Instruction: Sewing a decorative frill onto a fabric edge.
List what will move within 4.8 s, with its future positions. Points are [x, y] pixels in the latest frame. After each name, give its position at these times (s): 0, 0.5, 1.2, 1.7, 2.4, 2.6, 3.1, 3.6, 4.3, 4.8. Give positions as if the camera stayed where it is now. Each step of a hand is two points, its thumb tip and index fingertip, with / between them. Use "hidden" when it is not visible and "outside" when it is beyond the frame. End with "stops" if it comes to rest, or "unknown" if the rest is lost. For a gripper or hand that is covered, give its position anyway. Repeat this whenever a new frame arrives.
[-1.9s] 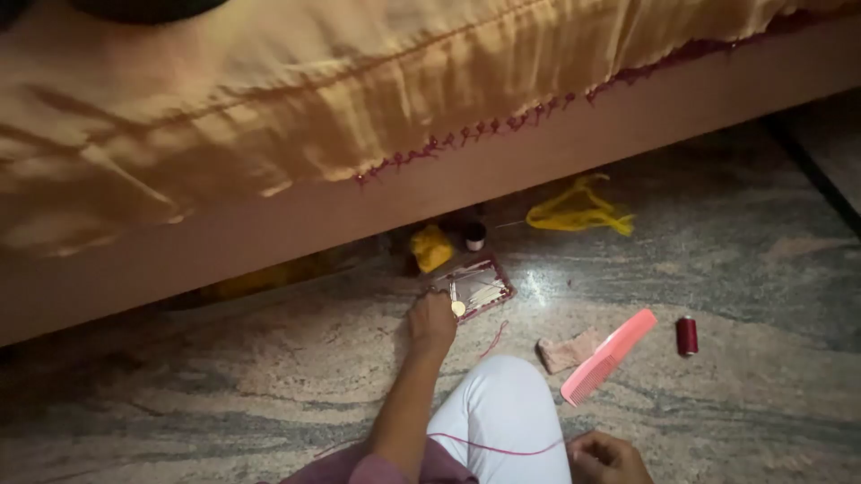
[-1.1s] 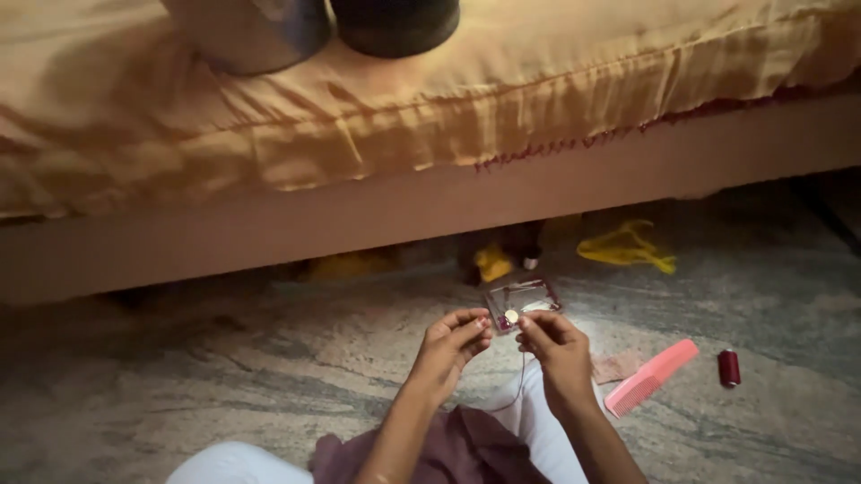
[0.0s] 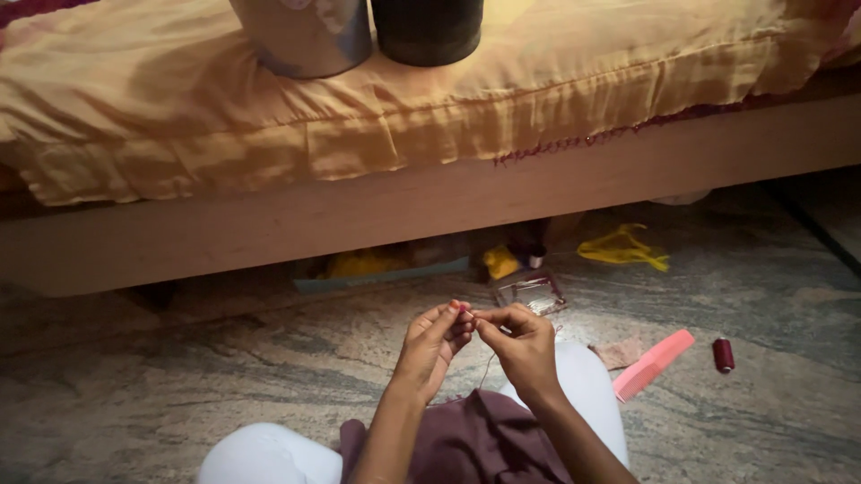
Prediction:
needle with maroon thread: [487, 366] [490, 360] [489, 337] [491, 353] [473, 274] [473, 249] [469, 222] stops
left hand: [451, 306]/[464, 307] [455, 302]/[468, 306] [461, 304]/[472, 308] [470, 310]/[471, 308] [461, 280]/[460, 283] [451, 245]/[451, 248] [459, 189]/[444, 200] [465, 198]/[464, 205] [462, 194]/[461, 201] [459, 193]/[455, 207]
right hand: [479, 323]/[477, 317] [484, 318]/[479, 313] [487, 317]/[482, 312] [484, 308]/[477, 300] [509, 257]/[506, 254] [520, 240]/[518, 236] [487, 230]/[485, 221] [475, 215]/[475, 211] [475, 212]/[476, 207] [473, 206]/[474, 200]

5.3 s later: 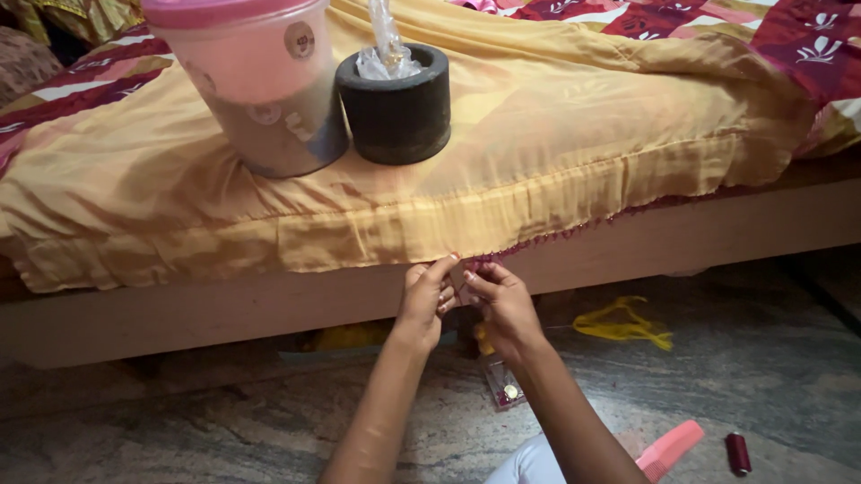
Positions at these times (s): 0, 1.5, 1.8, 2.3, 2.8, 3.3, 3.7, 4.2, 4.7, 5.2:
needle with maroon thread: [460, 282] [472, 247] [480, 287] [522, 351] [555, 373] [553, 375] [472, 287] [466, 280] [465, 280] [477, 296]
left hand: [453, 256]/[446, 273] [457, 258]/[458, 261] [458, 284]/[462, 282] [465, 282]/[473, 276] [461, 267]/[466, 260] [456, 266]/[458, 261] [464, 303]/[465, 301] [459, 315]/[452, 315] [458, 317]/[454, 313] [454, 307]/[454, 310]
right hand: [470, 274]/[472, 268] [488, 233]/[486, 232] [498, 295]/[494, 295] [569, 404]/[566, 407] [638, 451]/[640, 454] [641, 464]/[645, 470] [554, 339]/[546, 327] [488, 289]/[482, 283] [474, 315]/[471, 301] [577, 404]/[577, 402]

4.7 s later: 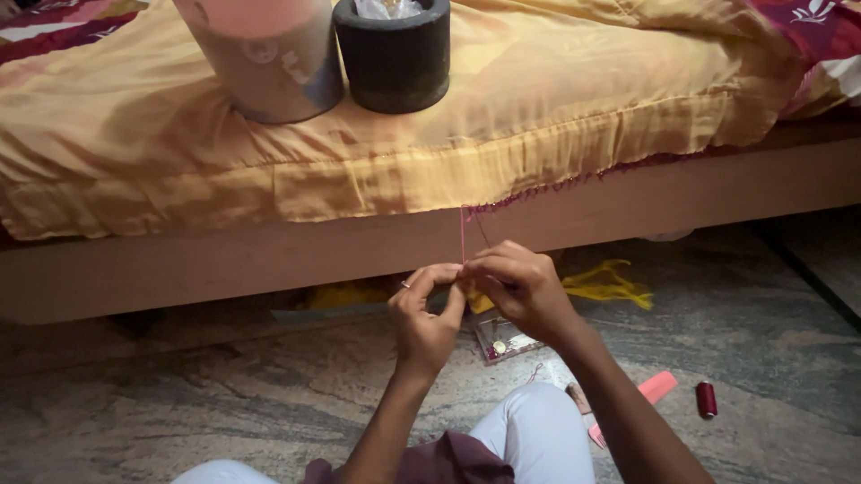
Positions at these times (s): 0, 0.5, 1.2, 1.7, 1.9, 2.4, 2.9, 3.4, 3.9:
needle with maroon thread: [464, 245] [471, 265] [464, 247] [461, 269] [469, 234] [462, 235] [468, 220] [479, 216] [468, 216]
left hand: [456, 282]/[453, 277] [450, 273]/[451, 276] [448, 270]/[447, 272] [456, 237]/[454, 234] [455, 239]/[455, 240] [445, 229]/[451, 239] [458, 200]/[465, 219] [469, 222]/[468, 217] [463, 212]/[460, 210]
right hand: [473, 279]/[470, 265] [564, 368]/[565, 367] [469, 258]/[456, 252] [477, 320]/[469, 316] [482, 238]/[476, 226] [478, 231]/[481, 223] [481, 233]/[475, 224] [490, 203]/[487, 206] [477, 219]/[478, 204]

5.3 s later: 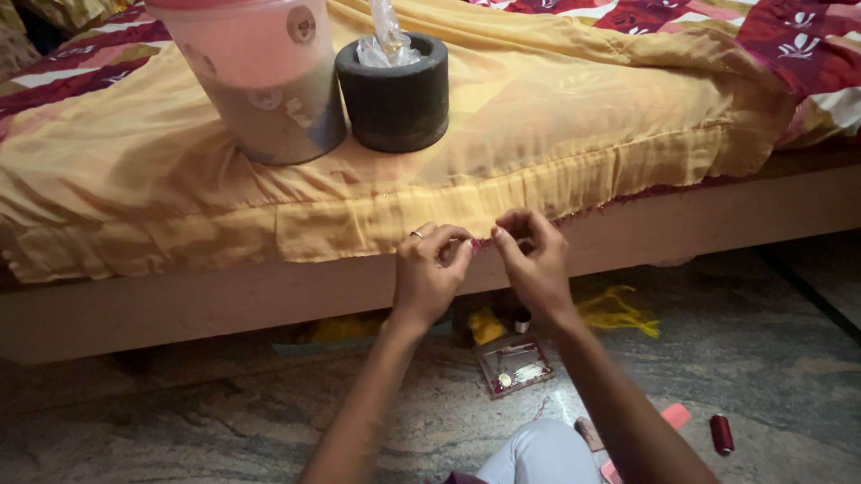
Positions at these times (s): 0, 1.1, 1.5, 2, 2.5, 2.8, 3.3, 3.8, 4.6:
needle with maroon thread: [483, 242] [449, 263] [447, 261] [459, 254] [458, 244] [454, 247] [459, 240] [468, 244] [462, 250]
left hand: [469, 243]/[466, 239] [434, 271]/[431, 274] [438, 265]/[432, 272] [448, 251]/[450, 268] [434, 233]/[447, 256] [432, 232]/[446, 256] [443, 215]/[466, 255] [462, 251]/[467, 241] [455, 252]/[454, 247]
right hand: [488, 235]/[491, 230] [474, 262]/[469, 264] [474, 258]/[464, 263] [475, 262]/[474, 257] [470, 249]/[474, 241] [466, 254]/[473, 238] [469, 259]/[465, 249] [473, 245]/[472, 244] [466, 257]/[469, 247]

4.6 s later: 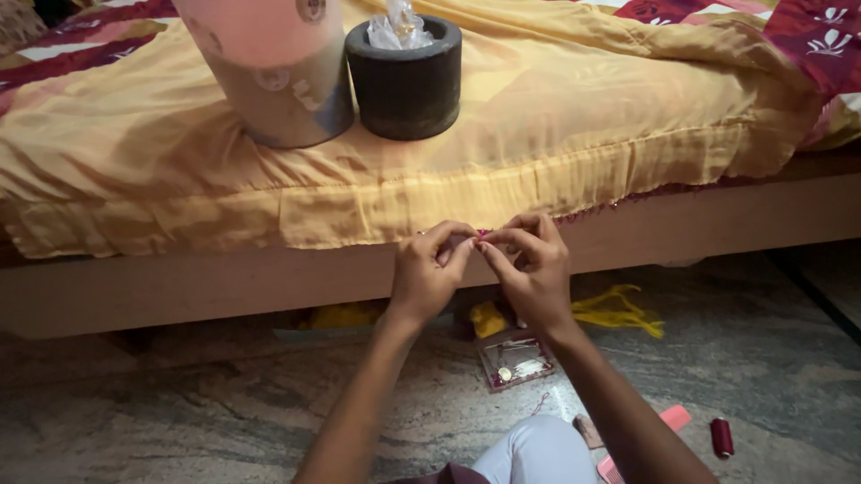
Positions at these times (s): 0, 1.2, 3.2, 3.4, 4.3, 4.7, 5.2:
needle with maroon thread: [479, 239] [470, 255] [459, 256] [462, 265] [461, 269] [458, 277] [449, 273]
black-handled scissors: hidden hidden hidden [594, 483] [555, 311] [555, 319] hidden
left hand: [471, 241]/[470, 236] [463, 260]/[460, 263] [454, 261]/[456, 261] [462, 273]/[464, 274] [459, 276]/[462, 278] [452, 273]/[454, 275] [457, 265]/[453, 268]
right hand: [482, 247]/[486, 236] [487, 243]/[483, 245] outside outside [581, 365]/[610, 356] [583, 376]/[607, 365] unknown

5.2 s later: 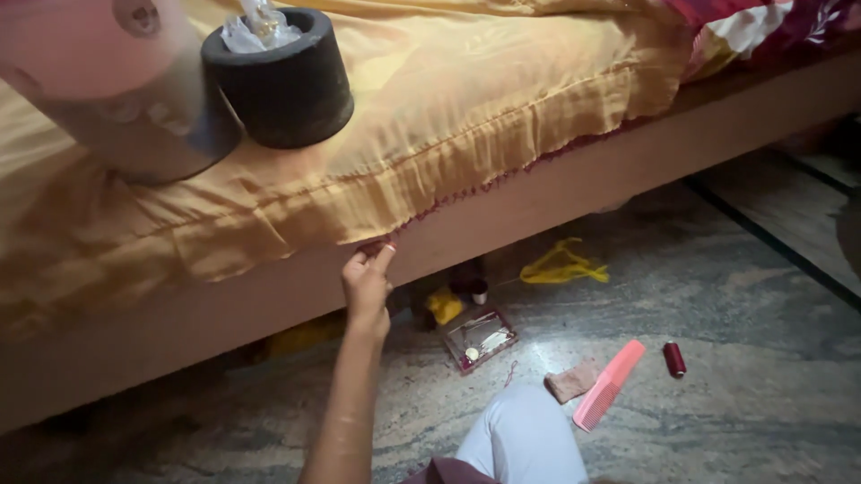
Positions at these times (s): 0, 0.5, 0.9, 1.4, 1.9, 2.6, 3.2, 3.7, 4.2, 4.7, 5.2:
needle with maroon thread: [386, 255] [399, 260] [415, 365] [464, 367] [491, 357] [510, 370] [450, 373] [458, 398] [420, 353] [417, 347] [417, 346]
left hand: [392, 246]/[389, 249] [400, 246]/[398, 247] [407, 295]/[407, 296] [306, 371]/[305, 374] [370, 432]/[368, 435] [399, 435]/[396, 434] [414, 357]/[412, 340] [411, 358]/[411, 352] [397, 350]/[411, 344] stops

